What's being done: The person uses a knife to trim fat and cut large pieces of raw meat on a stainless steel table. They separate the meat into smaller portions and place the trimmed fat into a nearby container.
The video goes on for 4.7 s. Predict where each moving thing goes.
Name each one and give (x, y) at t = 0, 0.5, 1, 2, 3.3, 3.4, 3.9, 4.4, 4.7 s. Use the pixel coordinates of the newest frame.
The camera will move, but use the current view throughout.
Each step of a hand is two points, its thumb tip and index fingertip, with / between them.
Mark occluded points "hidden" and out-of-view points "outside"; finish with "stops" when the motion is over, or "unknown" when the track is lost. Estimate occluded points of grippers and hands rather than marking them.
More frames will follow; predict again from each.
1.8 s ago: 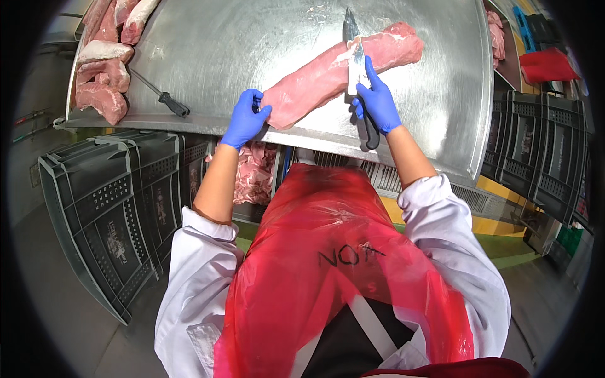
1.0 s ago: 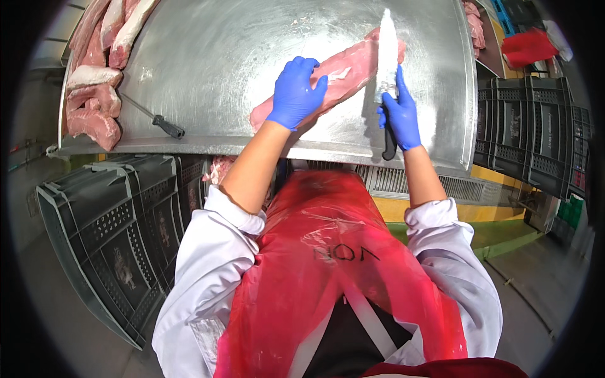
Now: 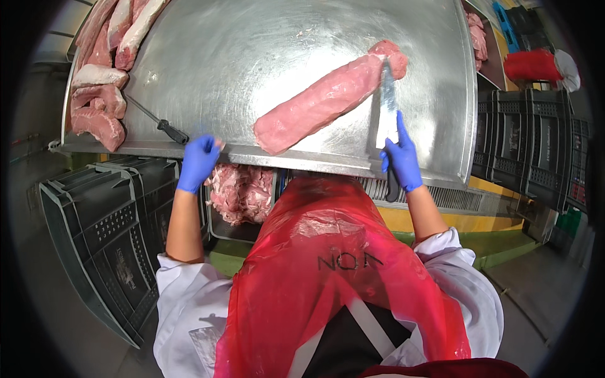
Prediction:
large black-handled knife: (389, 128) (382, 46) (399, 62) (451, 84) (460, 144) (472, 148) (468, 173) (438, 114) (394, 93)
trimmed pink pork loin: (329, 96) (353, 84) (398, 66) (407, 77) (436, 89) (436, 89) (429, 98) hidden hidden
pink pork loin half: hidden hidden hidden hidden (488, 19) (518, 30) hidden hidden hidden
left hand: (223, 142)/(220, 141) (351, 136)/(329, 115) (364, 132)/(354, 116) (382, 81)/(381, 67) (490, 36)/(476, 14) (463, 79)/(457, 46) (438, 72)/(431, 73) (361, 43)/(339, 22) (178, 65)/(156, 61)
right hand: (385, 142)/(398, 115) (379, 53)/(387, 33) (418, 82)/(408, 56) (446, 91)/(450, 88) (456, 155)/(454, 153) (466, 161)/(464, 159) (461, 184)/(459, 183) (435, 133)/(436, 131) (396, 113)/(398, 112)

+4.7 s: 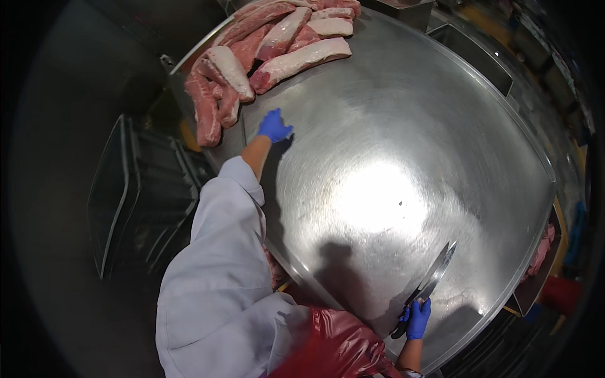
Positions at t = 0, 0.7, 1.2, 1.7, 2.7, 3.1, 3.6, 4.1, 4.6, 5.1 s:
large black-handled knife: (428, 285) (431, 286) (432, 305) (439, 303) (436, 248) (426, 271) (412, 281) (363, 336) outside (434, 368)
pork loin with white fat cap: (301, 60) (298, 67) (370, 163) (398, 252) (402, 254) (404, 255) (403, 265) (394, 272) (384, 238) (398, 253)
left hand: (294, 129)/(280, 108) (279, 97)/(276, 80) (363, 179)/(370, 144) (429, 221)/(426, 182) unknown
right hand: (416, 301)/(418, 301) (416, 297)/(417, 299) (419, 310)/(418, 310) (427, 309)/(430, 304) (441, 243)/(449, 220) (428, 270)/(439, 247) (414, 284)/(426, 262) (361, 345)/(382, 327) outside/(418, 373) (425, 374)/(448, 362)

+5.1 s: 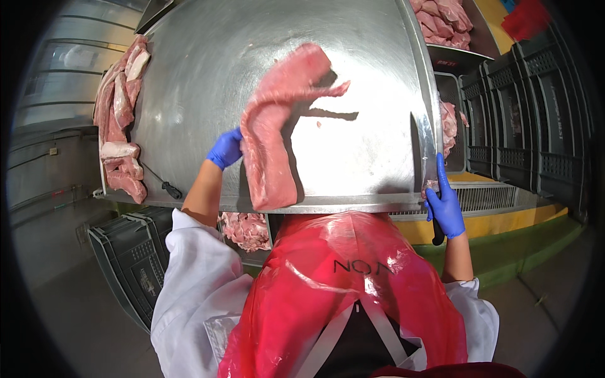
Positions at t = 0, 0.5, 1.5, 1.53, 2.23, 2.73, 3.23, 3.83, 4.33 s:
large black-handled knife: (432, 175) (373, 113) (253, 193) (246, 189) (309, 102) (309, 59) (303, 87) (278, 91) (284, 123)
pork loin with white fat cap: (272, 123) (276, 129) (276, 129) (276, 129) (276, 129) (313, 131) (348, 114) (349, 111) (342, 109)
long thin meat strip: (298, 94) (273, 104) (153, 188) (146, 192) (189, 247) hidden hidden hidden hidden
left hand: (243, 132)/(254, 126) (266, 99)/(266, 98) (121, 143)/(125, 131) (107, 156)/(112, 144) (166, 239)/(157, 232) (303, 178)/(296, 165) (279, 110)/(279, 120) (281, 117)/(281, 121) (276, 119)/(277, 124)
right hand: (429, 191)/(441, 155) (378, 137)/(385, 103) (250, 197)/(248, 172) (244, 192)/(243, 168) (300, 106)/(307, 76) (303, 67)/(313, 41) (306, 100)/(306, 68) (288, 107)/(276, 78) (302, 129)/(281, 112)

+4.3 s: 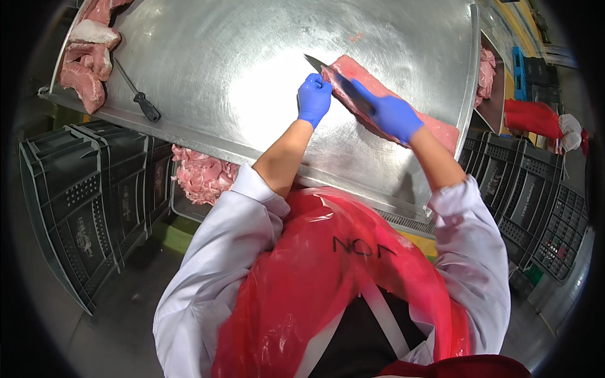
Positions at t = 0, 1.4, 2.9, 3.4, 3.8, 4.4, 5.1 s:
large black-handled knife: (352, 94) (396, 142) (327, 137) (239, 85) (204, 148) (325, 112) (387, 186)
black-handled honing steel: (136, 92) (136, 92) (161, 92) (199, 151) (141, 181) (254, 155) (192, 77)
short meat trimming: (338, 87) (336, 126) hidden hidden hidden hidden hidden
left hand: (329, 82)/(325, 86) (258, 133)/(248, 125) (185, 114)/(180, 110) (232, 170)/(230, 170) (217, 175)/(232, 178) (222, 199)/(220, 184) (182, 102)/(178, 99)
right hand: (369, 112)/(355, 84) (407, 160)/(401, 136) (331, 166)/(335, 138) (253, 104)/(245, 82) (240, 153)/(213, 135) (338, 153)/(339, 153) (386, 205)/(377, 208)

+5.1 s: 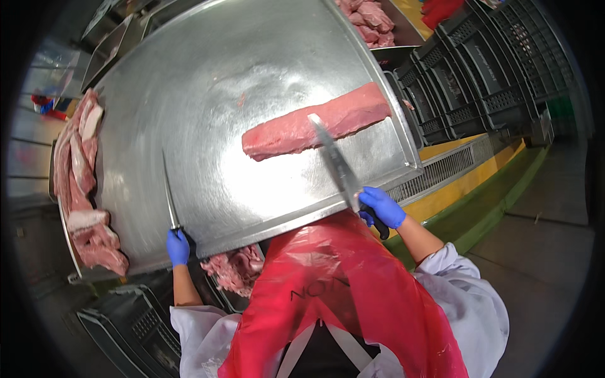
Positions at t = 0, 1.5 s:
large black-handled knife: (348, 181) (421, 141)
black-handled honing steel: (172, 208) (176, 187)
pork loin with white fat cap: (320, 124) (308, 143)
left hand: (180, 228)/(176, 227) (339, 157)/(332, 148)
right hand: (359, 196)/(356, 203) (422, 156)/(419, 157)

